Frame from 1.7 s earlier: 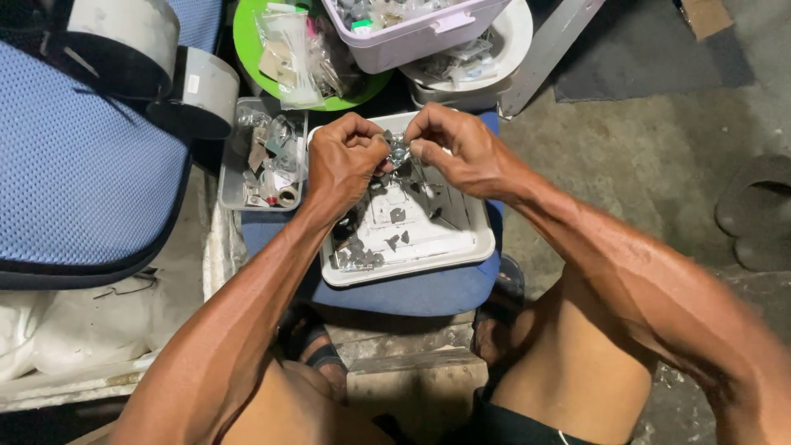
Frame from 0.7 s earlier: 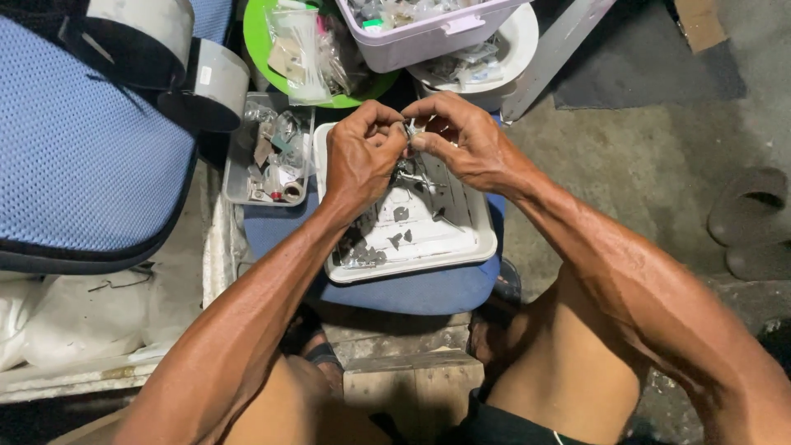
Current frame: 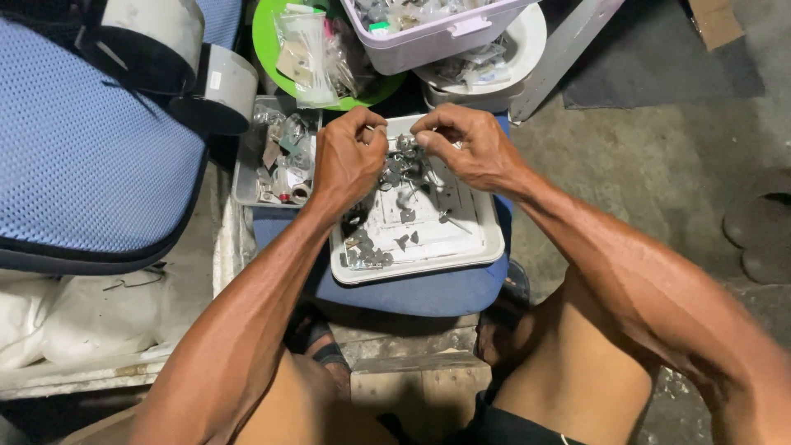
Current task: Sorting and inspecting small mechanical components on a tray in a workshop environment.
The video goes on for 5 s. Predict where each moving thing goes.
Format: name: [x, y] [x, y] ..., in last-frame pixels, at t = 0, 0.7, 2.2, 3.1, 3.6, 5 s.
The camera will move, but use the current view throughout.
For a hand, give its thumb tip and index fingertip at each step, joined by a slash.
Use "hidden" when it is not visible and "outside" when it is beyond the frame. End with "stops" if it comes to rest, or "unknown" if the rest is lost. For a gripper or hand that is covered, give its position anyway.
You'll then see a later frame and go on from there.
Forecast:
tangled bunch of small metal pins and parts: [403, 161] [389, 167] [437, 163] [406, 158] [406, 161] [410, 167]
left hand: [379, 134]/[387, 132] [366, 161]/[368, 155] [446, 163]/[438, 160] [397, 144]/[390, 168] [387, 181]/[381, 165] [405, 172]/[411, 176]
right hand: [419, 135]/[415, 135] [422, 177]/[411, 169] [448, 145]/[446, 155] [424, 159]/[419, 149] [446, 209]/[441, 194] [425, 176]/[420, 164]

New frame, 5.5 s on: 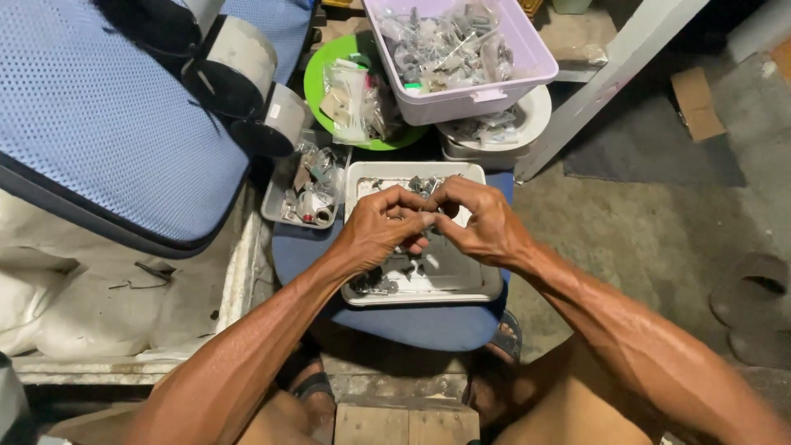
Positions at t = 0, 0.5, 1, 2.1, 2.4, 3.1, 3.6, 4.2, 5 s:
tangled bunch of small metal pins and parts: [426, 204] [419, 199] [410, 200] [416, 191] [420, 191] [428, 193] [425, 197] [417, 196] [433, 204]
left hand: [431, 221]/[425, 209] [409, 228]/[404, 220] [397, 228]/[391, 228] [403, 211]/[404, 210] [407, 203]/[410, 202] [420, 191]/[422, 186] [412, 190]/[405, 187] [396, 199]/[401, 199] [417, 203]/[426, 202]
right hand: [428, 215]/[427, 210] [447, 222]/[449, 221] [430, 216]/[428, 209] [428, 187]/[426, 163] [433, 191]/[430, 178] [439, 191]/[439, 185] [450, 204]/[449, 207] [442, 205]/[444, 201] [444, 199]/[434, 195]

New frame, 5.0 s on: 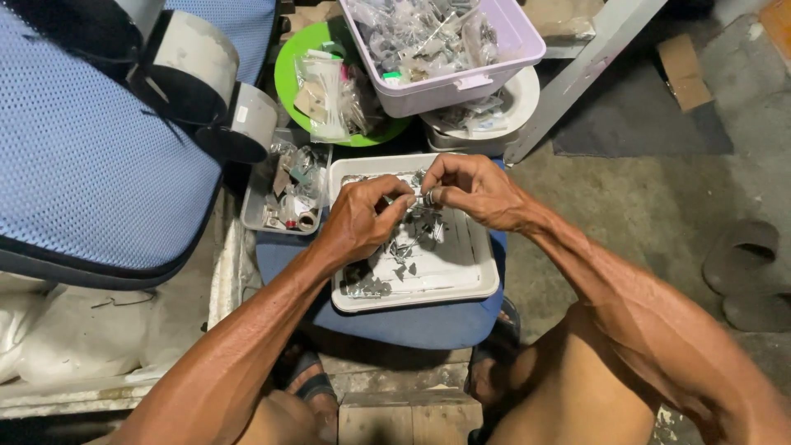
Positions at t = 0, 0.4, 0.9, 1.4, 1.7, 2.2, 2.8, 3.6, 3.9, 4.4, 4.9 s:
tangled bunch of small metal pins and parts: [420, 201] [421, 200] [410, 191] [408, 199] [407, 197] [404, 194] [411, 215] [410, 214] [395, 209] [395, 209] [410, 203]
left hand: [405, 200]/[414, 198] [403, 202]/[410, 204] [422, 203]/[415, 170] [399, 209]/[404, 194] [386, 205]/[391, 197] [391, 196]/[396, 179] [400, 203]/[405, 203] [398, 194]/[392, 184] [377, 181]/[382, 173] [376, 191]/[384, 186] [398, 204]/[411, 187]
right hand: [432, 196]/[421, 191] [434, 196]/[428, 186] [426, 192]/[423, 180] [426, 198]/[427, 195] [429, 194]/[419, 182] [418, 184]/[413, 169] [409, 204]/[411, 201] [446, 180]/[447, 179] [426, 194]/[428, 192] [417, 200]/[417, 189] [415, 194]/[413, 193]

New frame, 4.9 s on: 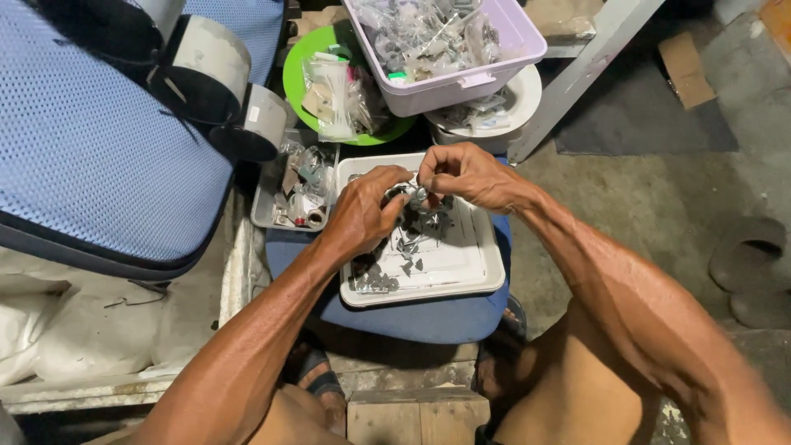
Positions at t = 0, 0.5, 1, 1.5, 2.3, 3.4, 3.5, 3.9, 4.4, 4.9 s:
tangled bunch of small metal pins and parts: [415, 198] [417, 202] [420, 204] [408, 212] [403, 207] [416, 214] [416, 216] [404, 214] [396, 219] [401, 234]
left hand: [404, 199]/[416, 182] [398, 203]/[399, 206] [414, 196]/[411, 176] [387, 222]/[389, 212] [391, 196]/[395, 187] [414, 193]/[410, 180] [414, 196]/[406, 191] [385, 181]/[389, 174] [382, 185]/[382, 182] [383, 204]/[384, 207]
right hand: [421, 188]/[419, 187] [426, 189]/[422, 180] [422, 184]/[419, 181] [437, 197]/[435, 191] [424, 190]/[419, 191] [420, 190]/[418, 186] [428, 189]/[425, 182] [429, 205]/[429, 202] [406, 199]/[399, 199] [424, 233]/[422, 231]

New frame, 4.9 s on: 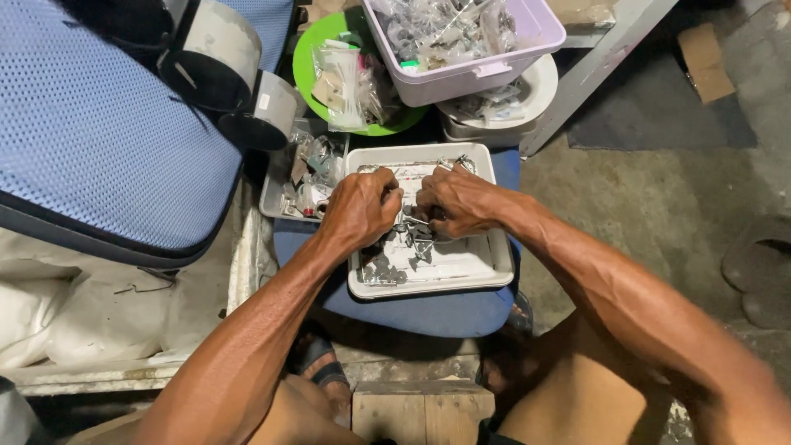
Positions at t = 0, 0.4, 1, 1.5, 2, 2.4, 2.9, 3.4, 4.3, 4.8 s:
left hand: [394, 195]/[395, 199] [403, 217]/[406, 209] [410, 181]/[413, 179] [416, 172]/[419, 172] [422, 175]/[418, 172] [421, 179]/[419, 171] [438, 179]/[422, 178] [429, 178]/[414, 180] [407, 207]/[406, 194] [415, 213]/[414, 209]
right hand: [435, 226]/[433, 224] [446, 219]/[443, 216] [431, 185]/[428, 176] [427, 177]/[422, 167] [435, 173]/[426, 165] [428, 178]/[422, 168] [438, 181]/[430, 177] [426, 184]/[421, 178] [455, 204]/[452, 198] [437, 197]/[425, 188]

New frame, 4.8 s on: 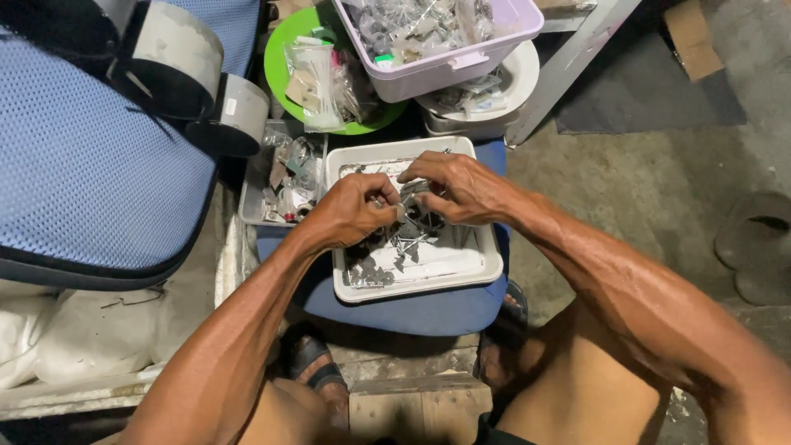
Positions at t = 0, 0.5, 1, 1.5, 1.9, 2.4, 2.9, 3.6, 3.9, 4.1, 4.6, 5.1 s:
left hand: [398, 214]/[398, 209] [402, 189]/[396, 176] [409, 197]/[404, 187] [402, 185]/[401, 182] [385, 208]/[388, 205] [403, 235]/[411, 230] [406, 203]/[401, 202] [398, 202]/[400, 199] [393, 191]/[398, 189] [405, 198]/[409, 196] [398, 228]/[403, 226] [395, 209]/[401, 193]
right hand: [420, 196]/[407, 188] [422, 181]/[415, 184] [417, 188]/[419, 187] [407, 192]/[409, 175] [431, 212]/[426, 207] [430, 221]/[434, 222] [435, 204]/[429, 203] [427, 209]/[425, 211] [421, 202]/[409, 182] [415, 198]/[407, 179] [437, 218]/[431, 212] [440, 222]/[433, 214]

